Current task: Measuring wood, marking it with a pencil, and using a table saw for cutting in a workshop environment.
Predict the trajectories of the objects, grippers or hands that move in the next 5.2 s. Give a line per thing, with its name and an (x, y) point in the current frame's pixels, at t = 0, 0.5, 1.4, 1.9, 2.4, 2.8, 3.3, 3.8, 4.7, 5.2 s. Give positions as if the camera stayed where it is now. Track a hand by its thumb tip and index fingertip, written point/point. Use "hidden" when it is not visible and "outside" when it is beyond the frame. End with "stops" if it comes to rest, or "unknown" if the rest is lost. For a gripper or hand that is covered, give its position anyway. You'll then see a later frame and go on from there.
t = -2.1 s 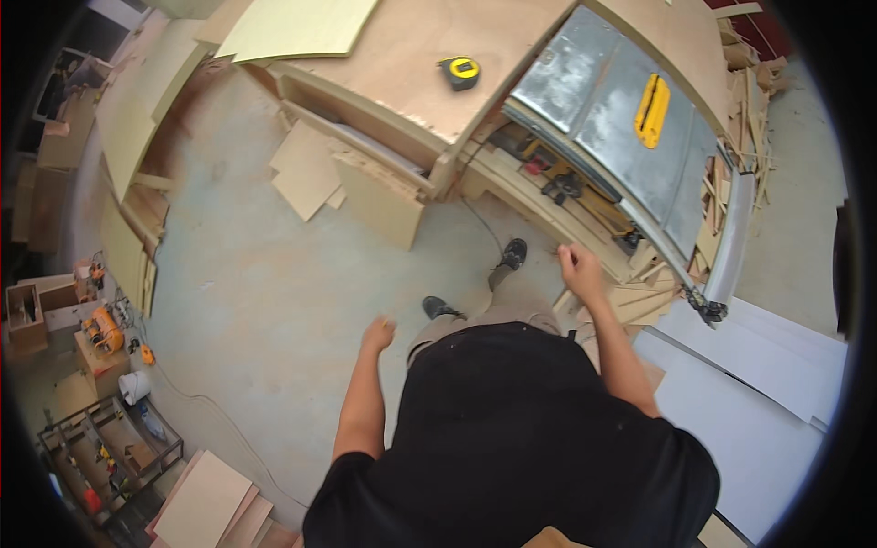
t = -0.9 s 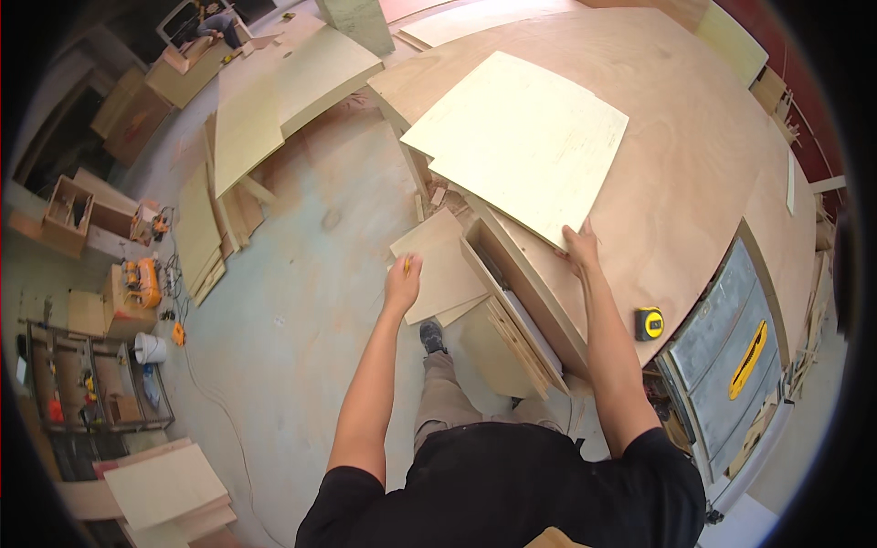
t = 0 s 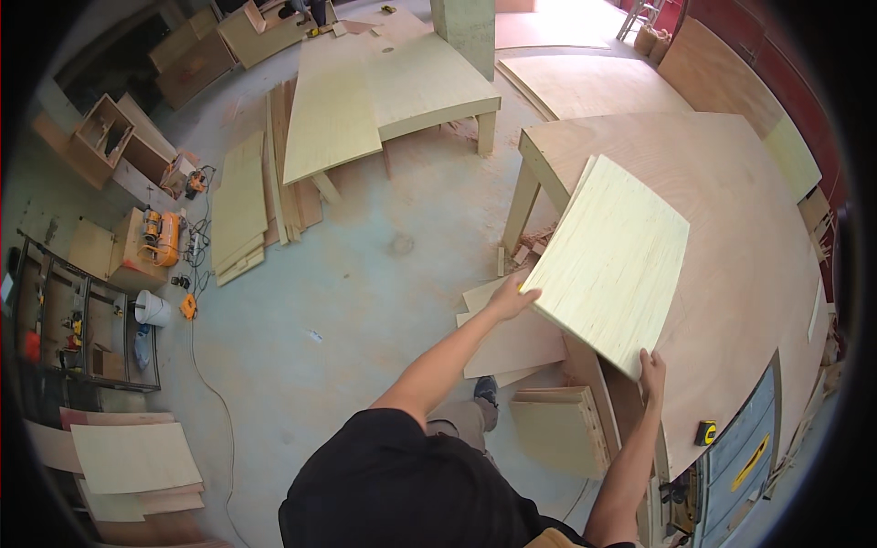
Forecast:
stack of pale plywood panels: (610, 263) (518, 307) (335, 128) (335, 128) (335, 128) hidden hidden hidden hidden hidden
yellow and black tape measure: (706, 433) (706, 433) (706, 433) (706, 433) (706, 433) (706, 433) (710, 443) (708, 411) (696, 408) hidden
yellow pencil: hidden hidden hidden hidden (494, 326) (551, 416) hidden hidden hidden hidden
left hand: (539, 291)/(528, 281) (422, 381)/(434, 368) (366, 173)/(369, 181) (308, 274)/(311, 272) (497, 337)/(494, 335) (553, 428)/(545, 416) (689, 453)/(708, 437) (687, 400)/(703, 384) outside (517, 451)/(513, 447)
right hand: (644, 352)/(643, 352) (537, 416)/(539, 396) (423, 222)/(426, 227) (393, 461)/(381, 461) (412, 520)/(412, 515) (353, 501)/(348, 494) outside (406, 511)/(399, 510) (377, 527)/(373, 521) (340, 475)/(339, 465)

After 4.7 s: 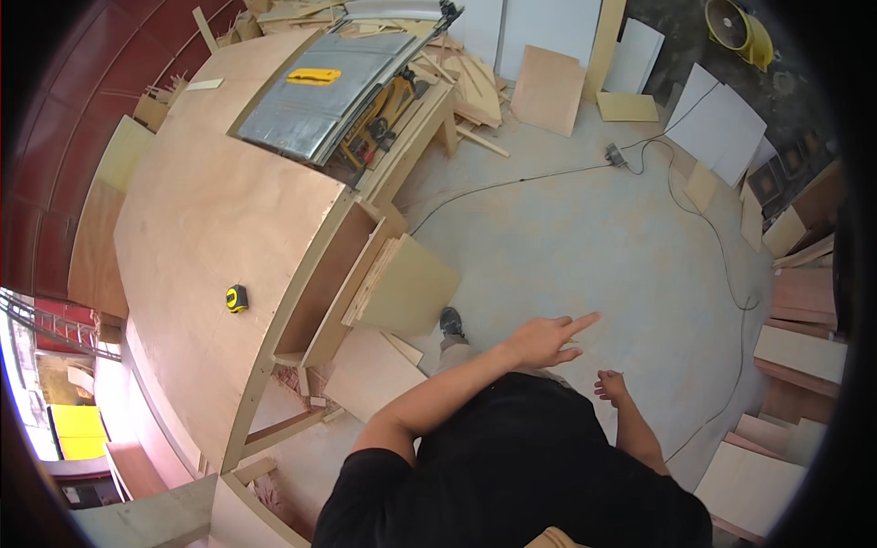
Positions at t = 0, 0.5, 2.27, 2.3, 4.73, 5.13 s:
yellow and black tape measure: (237, 297) hidden hidden hidden (226, 310) (284, 308)
left hand: (571, 347)/(581, 305) (432, 336)/(432, 340) (434, 292)/(440, 296) (450, 288)/(455, 292) (431, 508)/(437, 508) (441, 466)/(447, 466)
right hand: (598, 372)/(597, 377) (577, 431)/(569, 437) (532, 308)/(533, 311) (541, 315)/(541, 319) (249, 318)/(239, 296) (303, 330)/(282, 323)

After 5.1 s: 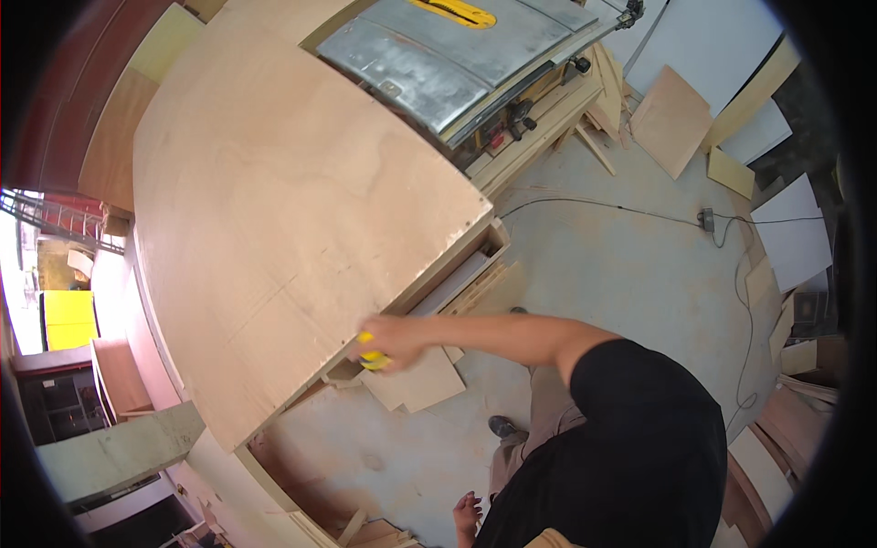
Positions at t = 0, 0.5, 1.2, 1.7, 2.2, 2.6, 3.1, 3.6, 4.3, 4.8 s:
yellow and black tape measure: (370, 352) (535, 199) (486, 166) (486, 166) (486, 166) (486, 166) (486, 166) (486, 166) hidden hidden
yellow pencil: hidden hidden hidden (487, 361) (499, 164) (516, 158) hidden hidden (537, 486) hidden
yellow DeWalt table saw with metal top: (452, 48) (452, 48) (452, 48) (452, 48) (452, 48) (496, 6) (489, 21) (478, 33) hidden hidden
left hand: (470, 496)/(473, 494) (428, 427)/(429, 424) (470, 446)/(473, 445) (494, 353)/(492, 362) (508, 154)/(498, 159) (464, 127)/(478, 134) (460, 120)/(476, 141) (521, 146)/(525, 162) (543, 489)/(535, 466) (565, 533)/(568, 527)
right hand: (386, 375)/(356, 358) (526, 197)/(529, 189) (533, 243)/(539, 232) (629, 287)/(631, 295) (589, 133)/(582, 143) (589, 49)/(572, 60) (613, 131)/(616, 150) (637, 202)/(638, 204) (530, 497)/(531, 494) (482, 536)/(485, 532)

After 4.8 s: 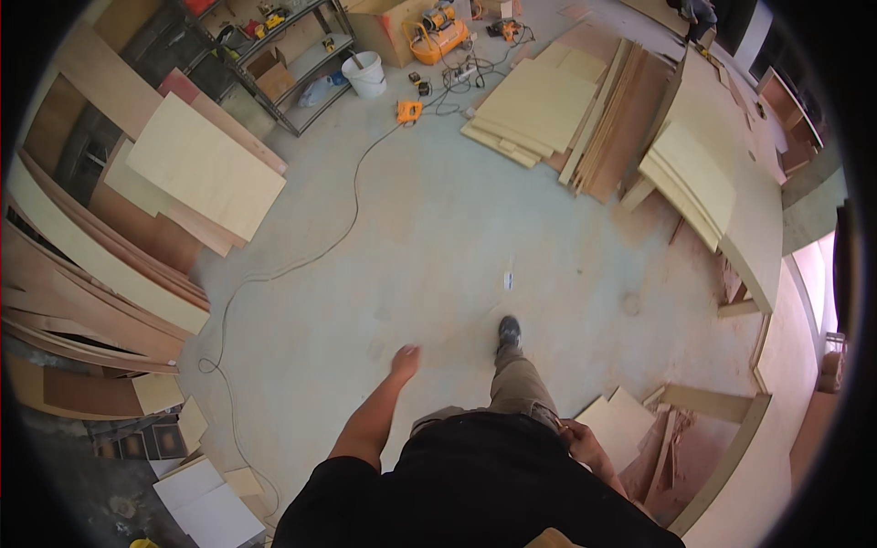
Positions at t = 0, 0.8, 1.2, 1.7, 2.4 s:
left hand: (424, 353)/(421, 352) (378, 201)/(381, 207) (355, 109)/(356, 110) (355, 89)/(355, 98) (369, 69)/(368, 75)
right hand: (564, 429)/(558, 422) (509, 158)/(507, 162) (463, 81)/(463, 85) (445, 54)/(449, 56) (410, 24)/(411, 27)

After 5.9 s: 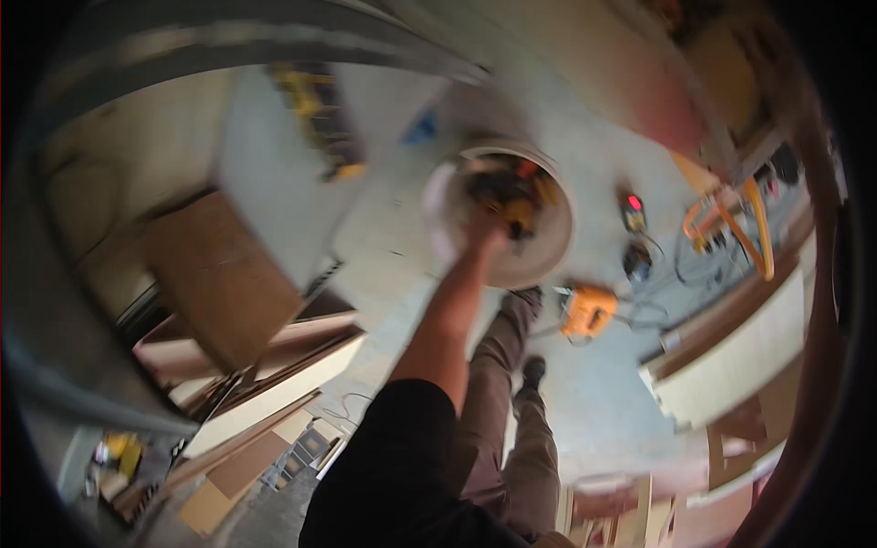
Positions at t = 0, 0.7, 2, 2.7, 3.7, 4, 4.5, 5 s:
black and yellow cordless drill: (504, 201) (490, 253) (490, 253) hidden hidden hidden hidden hidden
left hand: (505, 220)/(492, 207) (446, 373)/(443, 374) (71, 346)/(67, 340) outside outside outside/(488, 547) outside outside
right hand: (754, 46)/(740, 20) (728, 66)/(743, 84) (651, 457)/(643, 457) outside outside outside stops

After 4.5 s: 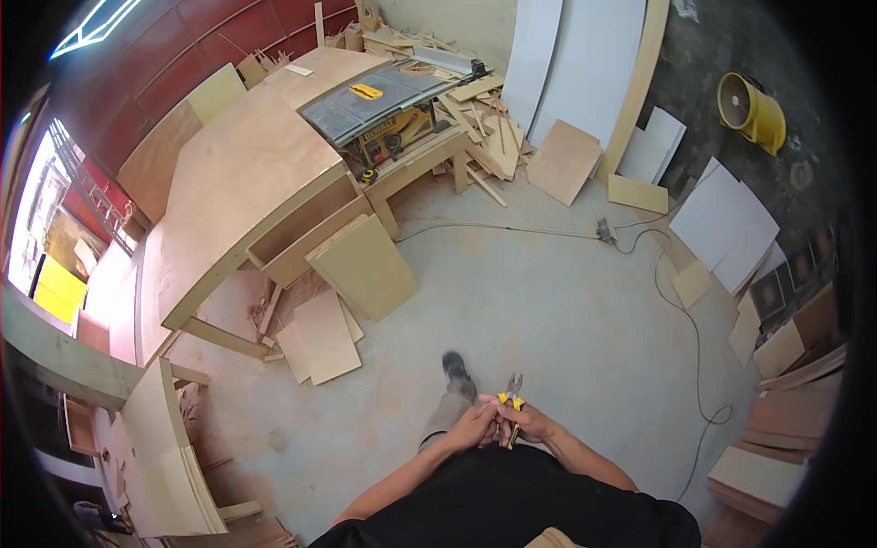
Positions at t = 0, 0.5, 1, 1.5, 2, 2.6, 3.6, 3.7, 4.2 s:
yellow DeWalt table saw with metal top: (373, 107) (373, 107) (373, 107) (374, 102) (374, 100) (381, 98) (392, 116) (391, 120) (385, 134)
yellow-handled pliers: (511, 403) (479, 191) (478, 134) (459, 109) (457, 108) (454, 98) (432, 77) stops
left hand: (494, 402)/(498, 420) (441, 199)/(442, 209) (364, 148)/(368, 163) (341, 152)/(351, 164) (350, 151)/(364, 155) (348, 143)/(360, 149) (338, 106)/(343, 111) (338, 103)/(343, 110) (329, 126)/(326, 140)
right hand: (500, 406)/(485, 397) (473, 189)/(466, 197) (476, 130)/(471, 136) (460, 100)/(453, 109) (463, 98)/(451, 101) (460, 87)/(449, 90) (433, 67)/(428, 70) stops

